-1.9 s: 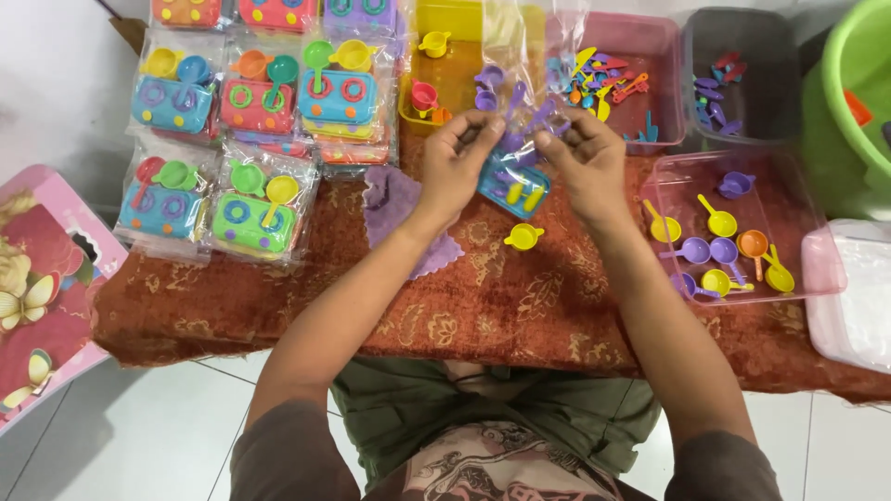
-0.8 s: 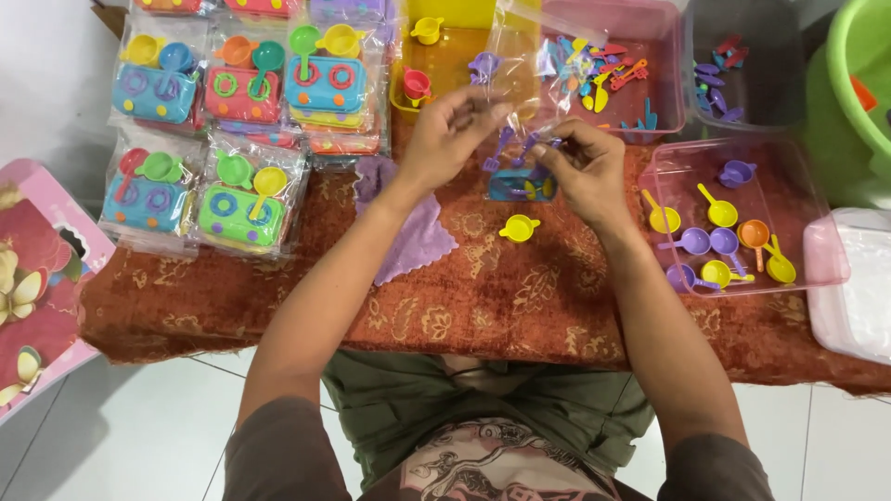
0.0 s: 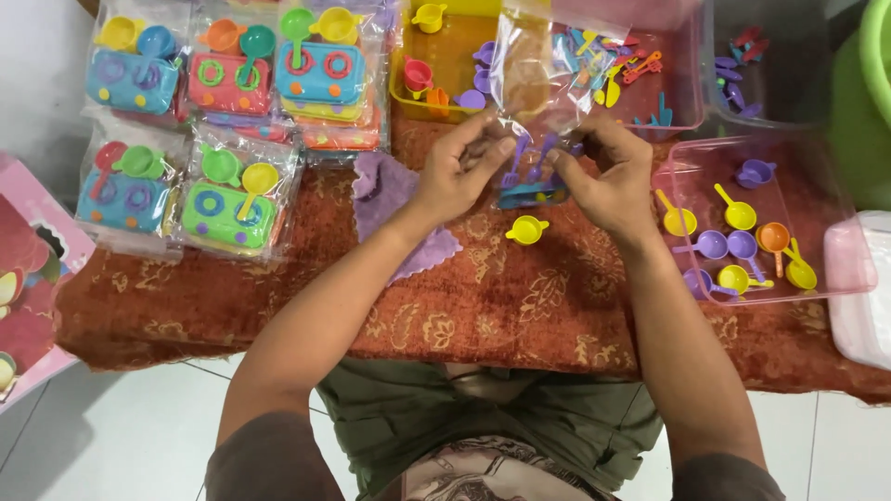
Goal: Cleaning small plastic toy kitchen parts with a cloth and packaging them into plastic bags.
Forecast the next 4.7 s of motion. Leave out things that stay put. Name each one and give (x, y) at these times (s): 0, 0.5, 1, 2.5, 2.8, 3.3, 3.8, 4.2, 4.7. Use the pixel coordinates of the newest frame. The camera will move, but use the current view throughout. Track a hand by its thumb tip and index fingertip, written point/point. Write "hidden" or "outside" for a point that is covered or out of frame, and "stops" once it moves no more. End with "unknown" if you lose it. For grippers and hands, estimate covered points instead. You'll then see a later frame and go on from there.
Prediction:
clear plastic bag with blue toy stove and utensils: (533, 139) (528, 159) (516, 166) (530, 147) (510, 163) (520, 146) (519, 142) (522, 144) (531, 145)
left hand: (513, 142)/(515, 106) (510, 153)/(520, 134) (507, 150)/(491, 159) (514, 197)/(519, 180) (520, 193)/(514, 193) (511, 173)/(521, 137) (517, 184)/(517, 132) (513, 186)/(518, 138) (510, 192)/(520, 158)
right hand: (544, 152)/(559, 135) (549, 162)/(558, 134) (531, 168)/(536, 142) (515, 156)/(531, 143) (507, 172)/(523, 164) (544, 141)/(551, 126) (546, 138)/(549, 131) (547, 141)/(550, 136) (534, 158)/(541, 154)

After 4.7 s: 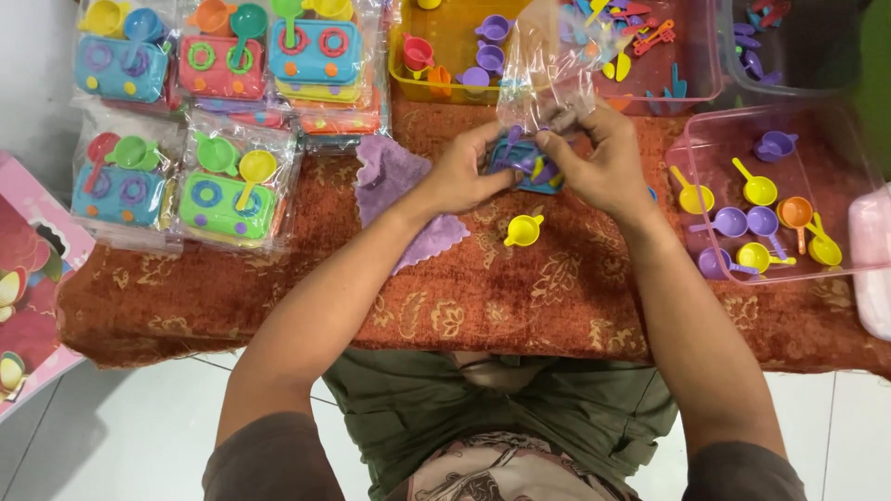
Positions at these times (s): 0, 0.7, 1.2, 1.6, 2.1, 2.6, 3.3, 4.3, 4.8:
clear plastic bag with blue toy stove and utensils: (537, 125) (537, 132) (533, 127) (564, 135) (595, 88) (496, 73) (475, 84) (556, 62) (563, 63)
yellow two-handled toy pot: (523, 231) (523, 231) (523, 231) (523, 231) (523, 231) (523, 231) (529, 186) outside outside
left hand: (515, 176)/(526, 140) (520, 183)/(531, 150) (519, 156)/(527, 129) (531, 176)/(543, 156) (537, 159)/(512, 74) (508, 126)/(513, 73) outside outside (578, 0)/outside
right hand: (541, 139)/(548, 134) (547, 151)/(548, 145) (542, 136)/(548, 113) (606, 95)/(609, 54) outside (486, 64)/(502, 1) (544, 177)/(542, 163) outside outside

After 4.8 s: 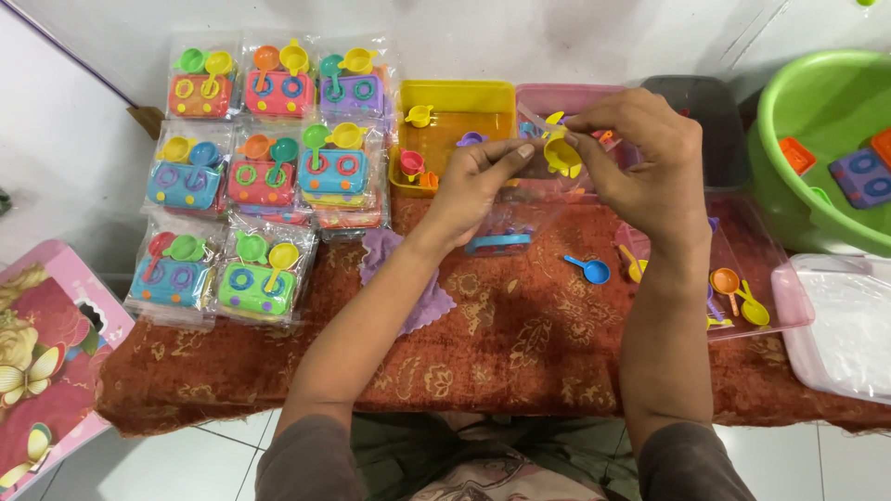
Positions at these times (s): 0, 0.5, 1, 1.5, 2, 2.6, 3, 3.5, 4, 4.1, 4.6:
clear plastic bag with blue toy stove and utensils: (521, 198) (519, 201) (519, 176) (516, 182) (523, 183) (517, 188) (514, 184) (519, 172) (523, 173) (523, 174) (539, 173)
yellow two-handled toy pot: (562, 153) (559, 166) (509, 198) (516, 209) (519, 215) (519, 227) (520, 218) (527, 204) (530, 205) (531, 203) (539, 201)
blue toy frying pan: (594, 271) (594, 271) (594, 271) (577, 262) (590, 248) (557, 115) (522, 114) (526, 105) (533, 137) (527, 160) (515, 189)
left hand: (529, 155)/(544, 143) (524, 151)/(542, 140) (515, 146)/(534, 133) (512, 140)/(536, 128) (518, 142)/(541, 129) (524, 151)/(544, 142) (508, 137)/(531, 127) (507, 131)/(526, 122) (514, 141)/(529, 113) (516, 143)/(532, 112) (513, 206)/(526, 146)
right hand: (574, 143)/(575, 126) (571, 144)/(582, 113) (576, 159)/(621, 73) (581, 271)/(593, 260) (610, 256)/(604, 231) (593, 99)/(580, 84) (549, 100)/(549, 50) (552, 110)/(559, 82) (553, 113)/(553, 107) (551, 117)/(553, 111) (565, 112)/(569, 103)

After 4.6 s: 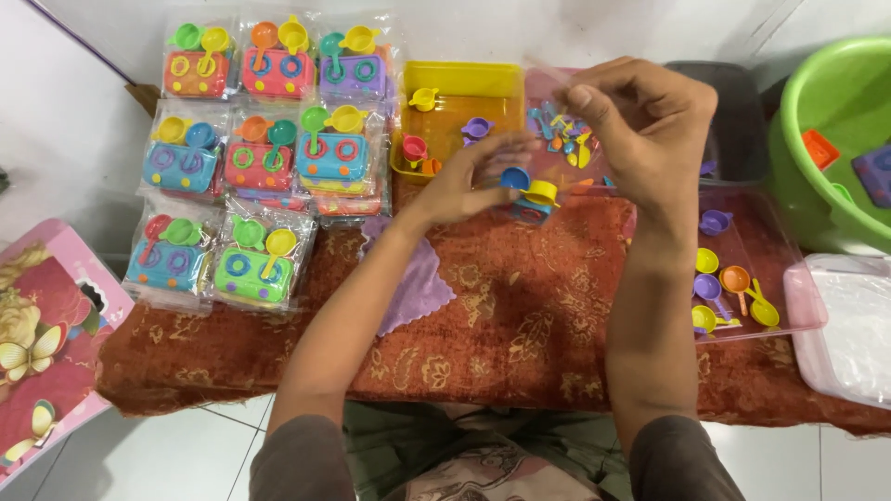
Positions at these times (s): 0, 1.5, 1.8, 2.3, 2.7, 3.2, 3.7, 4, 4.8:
clear plastic bag with blue toy stove and utensils: (543, 164) (513, 231) (510, 224) (499, 203) (496, 209) (497, 219) (486, 213) stops
yellow two-handled toy pot: (542, 193) (532, 224) (524, 212) (507, 197) (513, 211) (503, 215) (493, 209) (495, 210) (500, 207)
blue toy frying pan: (515, 181) (510, 212) (499, 209) (480, 200) (480, 224) (475, 220) (461, 215) (464, 216) (472, 220)
left hand: (516, 198)/(531, 135) (485, 233)/(490, 210) (476, 226)/(480, 202) (468, 220)/(471, 189) (485, 232)/(485, 206) (483, 225)/(483, 201) (473, 213)/(472, 196) (474, 210)/(476, 190) (480, 224)/(479, 185)
right hand: (571, 100)/(576, 90) (524, 201)/(525, 193) (526, 196)/(529, 177) (525, 201)/(532, 189) (501, 220)/(521, 191) (507, 208)/(518, 189) (507, 217)/(513, 191) (486, 235)/(513, 175) (508, 224)/(513, 184)

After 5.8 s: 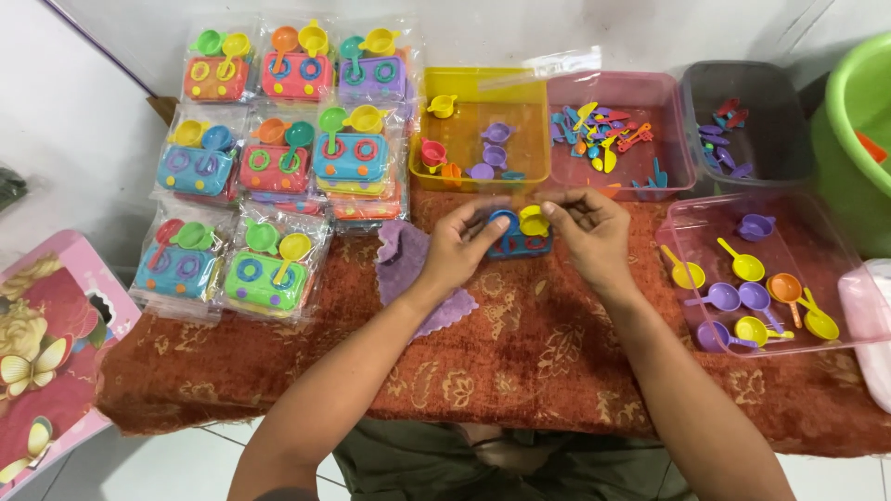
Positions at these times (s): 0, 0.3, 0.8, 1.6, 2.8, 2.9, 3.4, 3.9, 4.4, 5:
clear plastic bag with blue toy stove and utensils: (521, 206) (516, 207) (517, 205) (513, 203) (530, 229) (529, 220) (514, 179) (521, 174) (255, 174) (196, 215)
yellow two-handled toy pot: (535, 220) (529, 222) (528, 225) (521, 220) (544, 226) (541, 218) (523, 172) (522, 167) (260, 156) (197, 205)
blue toy frying pan: (503, 223) (498, 224) (495, 224) (491, 219) (510, 238) (502, 232) (486, 184) (485, 176) (218, 171) (165, 210)
left hand: (506, 222)/(505, 200) (492, 206)/(497, 196) (484, 199)/(478, 186) (483, 201)/(485, 186) (508, 236)/(478, 159) (518, 242)/(495, 178) (492, 201)/(488, 188) (496, 212)/(486, 187) (208, 194)/(195, 165) (191, 223)/(155, 200)
right hand: (543, 206)/(547, 195) (547, 205)/(555, 197) (558, 197)/(573, 188) (543, 205)/(558, 190) (552, 201)/(561, 189) (553, 191)/(563, 178) (532, 197)/(544, 157) (545, 192)/(550, 171) (512, 216)/(520, 188) (508, 218)/(514, 190)

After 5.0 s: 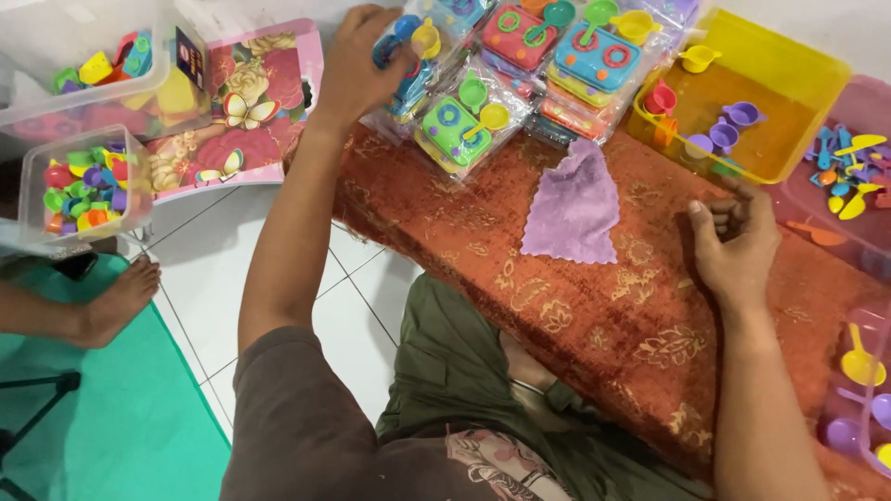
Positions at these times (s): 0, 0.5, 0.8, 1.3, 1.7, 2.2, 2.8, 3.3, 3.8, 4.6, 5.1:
clear plastic bag with blue toy stove and utensils: (406, 56) (404, 56) (374, 71) stops
purple cleaning cloth: (572, 207) (572, 207) (572, 207) (633, 227) (745, 258) (740, 257) (697, 227) (687, 217) (698, 228) (701, 216) (710, 247)
green toy stove: hidden hidden hidden outside outside outside (799, 208) (765, 212) (783, 211) (743, 218) (792, 211)
left hand: (414, 54)/(399, 16) (427, 84)/(396, 7) (531, 148)/(520, 118) (647, 188)/(642, 176) (711, 204)/(716, 195) (719, 224)/(739, 222) (704, 177)/(724, 192) (703, 185)/(718, 195) (720, 184)/(732, 198) (718, 182)/(735, 200) (734, 181)/(746, 209)
right hand: (699, 208)/(728, 183) (692, 210)/(721, 179) (692, 212)/(720, 184) outside outside outside (750, 245)/(762, 236) (705, 243)/(724, 233) (711, 247)/(730, 242) (676, 246)/(765, 192) (703, 238)/(805, 189)

